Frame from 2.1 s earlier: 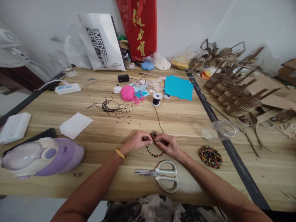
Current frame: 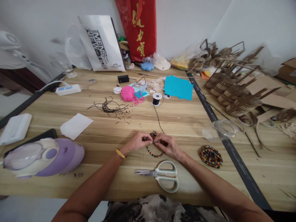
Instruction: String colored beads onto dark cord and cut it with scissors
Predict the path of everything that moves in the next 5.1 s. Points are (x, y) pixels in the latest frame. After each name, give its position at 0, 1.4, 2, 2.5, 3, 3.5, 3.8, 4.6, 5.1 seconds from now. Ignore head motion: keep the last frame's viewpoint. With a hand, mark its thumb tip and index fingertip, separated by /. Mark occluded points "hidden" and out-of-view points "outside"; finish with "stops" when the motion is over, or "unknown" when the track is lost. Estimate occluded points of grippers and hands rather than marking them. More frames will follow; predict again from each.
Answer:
right hand: (155, 143)/(154, 143) (155, 144)/(154, 144) (156, 143)/(155, 145) (156, 143)/(155, 145) (156, 143)/(155, 145) (161, 137)/(160, 139) (162, 137)/(160, 138) (159, 140)/(156, 140) (158, 140)/(156, 140)

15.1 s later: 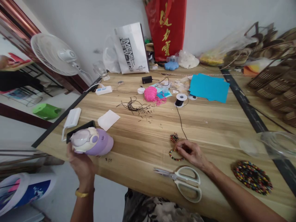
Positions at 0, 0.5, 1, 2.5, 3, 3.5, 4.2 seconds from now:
purple water bottle: hidden (97, 142) (108, 144) stops
black smartphone: (81, 128) (81, 128) (81, 128) (87, 127) hidden hidden (85, 128)

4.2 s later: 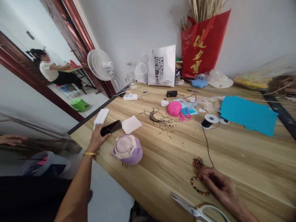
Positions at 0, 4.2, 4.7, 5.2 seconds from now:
white power bank with cable: (101, 117) hidden (100, 126) (101, 127)

